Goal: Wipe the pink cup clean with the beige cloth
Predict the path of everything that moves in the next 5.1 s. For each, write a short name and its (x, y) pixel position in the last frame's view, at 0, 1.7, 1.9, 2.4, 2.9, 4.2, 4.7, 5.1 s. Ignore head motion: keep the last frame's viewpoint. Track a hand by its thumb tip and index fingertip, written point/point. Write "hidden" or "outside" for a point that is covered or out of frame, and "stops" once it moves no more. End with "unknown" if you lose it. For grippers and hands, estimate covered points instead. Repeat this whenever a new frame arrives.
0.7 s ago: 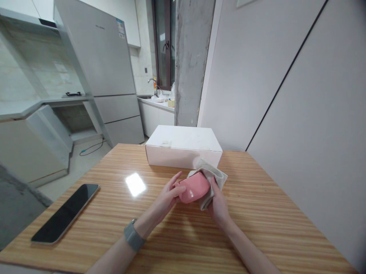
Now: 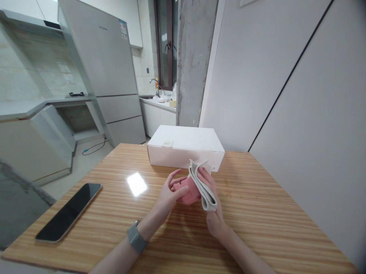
pink faceted cup: (188, 191) (188, 185) (190, 187) (188, 183) hidden (186, 186) (199, 192) (232, 191)
folded beige cloth: (202, 186) (205, 186) (208, 186) (206, 187) (205, 190) (216, 190) (257, 250) (266, 247)
left hand: (189, 186)/(181, 170) (193, 200)/(183, 167) (193, 204)/(187, 169) (195, 198)/(178, 166) unknown
right hand: (205, 197)/(198, 178) (207, 177)/(196, 175) (208, 176)/(197, 174) (203, 181)/(192, 178) (203, 178)/(192, 174) (224, 178)/(215, 175) (265, 221)/(257, 209) (282, 229)/(282, 215)

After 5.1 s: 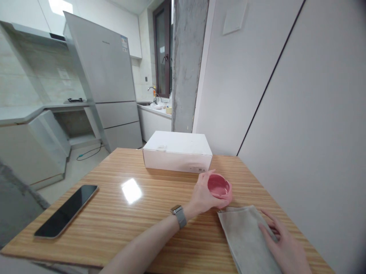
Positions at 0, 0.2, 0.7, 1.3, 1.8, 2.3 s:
pink faceted cup: (216, 188) (230, 188) (233, 186) (228, 187) stops
right hand: (260, 223)/(262, 211) (262, 224)/(264, 215) (264, 221)/(265, 214) (194, 220)/(194, 229) (190, 227)/(191, 237) (190, 226)/(191, 238)

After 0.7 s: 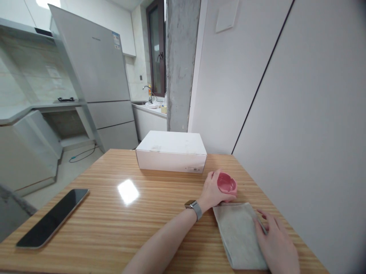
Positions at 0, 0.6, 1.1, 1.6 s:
left hand: (237, 201)/(221, 169) (165, 216)/(165, 226) (156, 225)/(155, 236) (156, 225)/(155, 236)
right hand: (257, 219)/(258, 212) (187, 221)/(187, 230) (183, 228)/(185, 239) (183, 228)/(185, 240)

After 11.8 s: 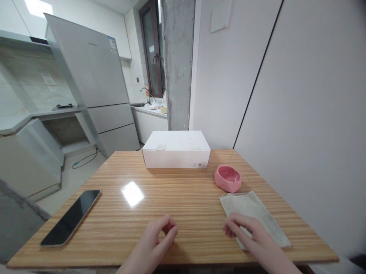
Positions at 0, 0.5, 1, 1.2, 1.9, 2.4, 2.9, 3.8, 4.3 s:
pink faceted cup: (228, 178) (227, 178) (190, 196) (175, 206) (135, 174) stops
folded beige cloth: (253, 218) (253, 218) (253, 218) (253, 218) (247, 219) (248, 220) (203, 213) (113, 222) (114, 220)
left hand: (178, 229)/(175, 243) (174, 222)/(173, 232) (186, 226)/(177, 181) (177, 229)/(170, 182) (142, 180)/(128, 166) (141, 180)/(125, 165) (167, 196)/(157, 175) (115, 204)/(110, 192) (177, 218)/(175, 226)
right hand: (228, 225)/(228, 242) (223, 182)/(231, 168) (190, 212)/(191, 179) (173, 225)/(175, 184) (255, 209)/(259, 198) (255, 207)/(259, 206) (216, 201)/(215, 193) (208, 211)/(208, 216) (198, 216)/(199, 225)

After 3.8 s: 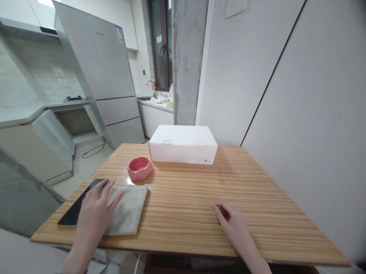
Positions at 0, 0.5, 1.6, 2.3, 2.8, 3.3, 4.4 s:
pink faceted cup: (140, 168) (140, 168) (140, 168) (140, 168) (140, 168) (140, 168) (184, 170)
left hand: (124, 193)/(119, 181) (182, 210)/(180, 218) (181, 217)/(183, 217) (181, 217)/(183, 217) (181, 217)/(183, 217) (158, 173)/(156, 155) (189, 173)/(183, 157)
right hand: (213, 206)/(212, 211) (202, 210)/(203, 218) stops

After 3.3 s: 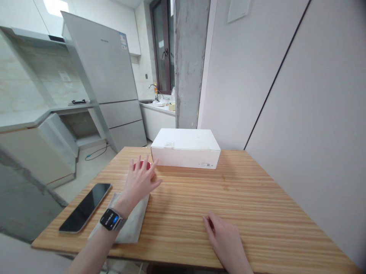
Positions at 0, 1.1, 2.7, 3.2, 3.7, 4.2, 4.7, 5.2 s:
pink faceted cup: (142, 169) (186, 175) (188, 176) (188, 176) (187, 175) (187, 179) (180, 199) (184, 191)
folded beige cloth: (128, 220) (128, 220) (136, 233) (202, 238) (235, 188) (195, 171) (194, 184) (195, 178)
left hand: (160, 178)/(158, 160) (191, 178)/(185, 161) (131, 249)/(144, 229) (207, 265)/(219, 244) (191, 183)/(184, 162) (195, 190)/(185, 164) (182, 172)/(191, 179) (184, 171)/(192, 176)
right hand: (206, 218)/(207, 227) (207, 218)/(207, 228) (194, 228)/(194, 242) (208, 217)/(200, 230) (247, 180)/(238, 177) (195, 184)/(191, 169) (195, 208)/(184, 198) (195, 201)/(184, 184)

